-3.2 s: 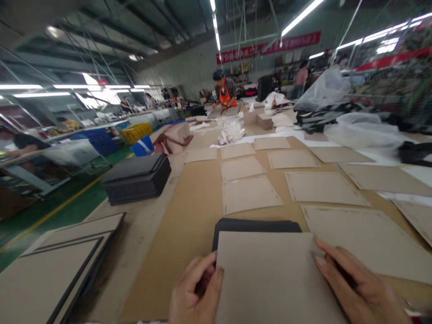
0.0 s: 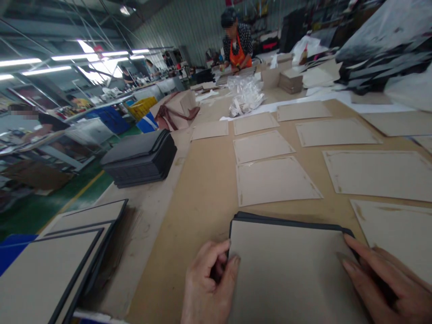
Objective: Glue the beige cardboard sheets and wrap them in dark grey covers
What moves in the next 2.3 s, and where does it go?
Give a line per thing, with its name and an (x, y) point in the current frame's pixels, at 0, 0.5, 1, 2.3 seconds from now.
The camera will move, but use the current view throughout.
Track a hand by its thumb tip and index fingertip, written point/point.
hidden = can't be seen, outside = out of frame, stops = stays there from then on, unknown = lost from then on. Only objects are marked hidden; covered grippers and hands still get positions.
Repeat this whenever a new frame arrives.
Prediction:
beige cardboard sheet: (290, 281) (295, 290) (297, 286) outside
dark grey cover: (290, 224) (289, 224) (284, 223) (345, 299)
left hand: (234, 258)/(236, 251) (236, 268)/(258, 251) (242, 258)/(233, 233) outside/(242, 305)
right hand: (346, 269)/(343, 238) (351, 276)/(314, 245) (343, 243)/(335, 225) unknown

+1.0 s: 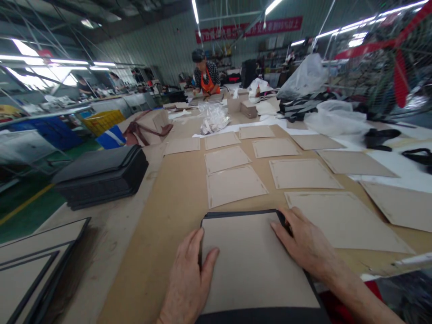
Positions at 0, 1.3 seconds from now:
beige cardboard sheet: (251, 258) (268, 315)
dark grey cover: (242, 214) (257, 247)
left hand: (211, 249)/(204, 231) (203, 302)/(206, 266)
right hand: (277, 220)/(275, 211) (332, 260)/(314, 223)

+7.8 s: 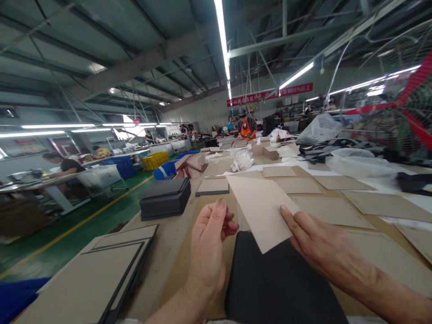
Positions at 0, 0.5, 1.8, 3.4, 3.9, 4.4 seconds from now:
beige cardboard sheet: (263, 209) (262, 226) (279, 280) (275, 263) (277, 265) (277, 269)
left hand: (227, 202)/(229, 215) (228, 225)/(223, 236) (240, 252)/(239, 255) unknown
right hand: (296, 230)/(282, 209) (309, 244)/(297, 218) (323, 273)/(319, 261) (312, 258)/(308, 248) (316, 267)/(315, 255) unknown

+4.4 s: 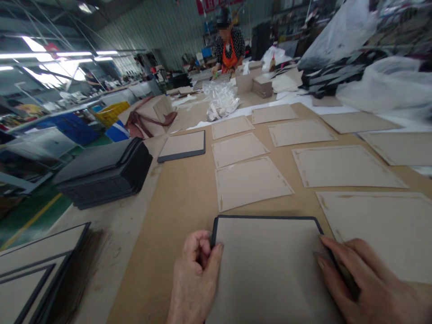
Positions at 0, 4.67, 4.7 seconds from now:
beige cardboard sheet: (271, 276) (172, 155) (172, 155)
left hand: (219, 244)/(213, 247) (213, 259)/(215, 255) (215, 266)/(216, 258)

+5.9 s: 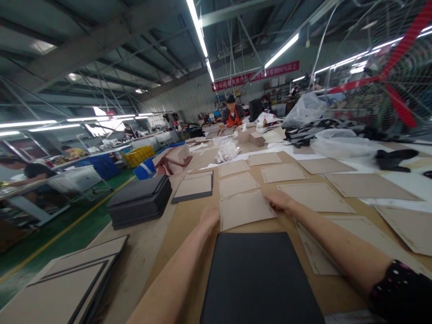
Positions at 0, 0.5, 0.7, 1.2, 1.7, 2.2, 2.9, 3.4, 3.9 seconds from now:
beige cardboard sheet: hidden (244, 205) (244, 200) (170, 187) (214, 216) (232, 187) (254, 286) (252, 272) (252, 256)

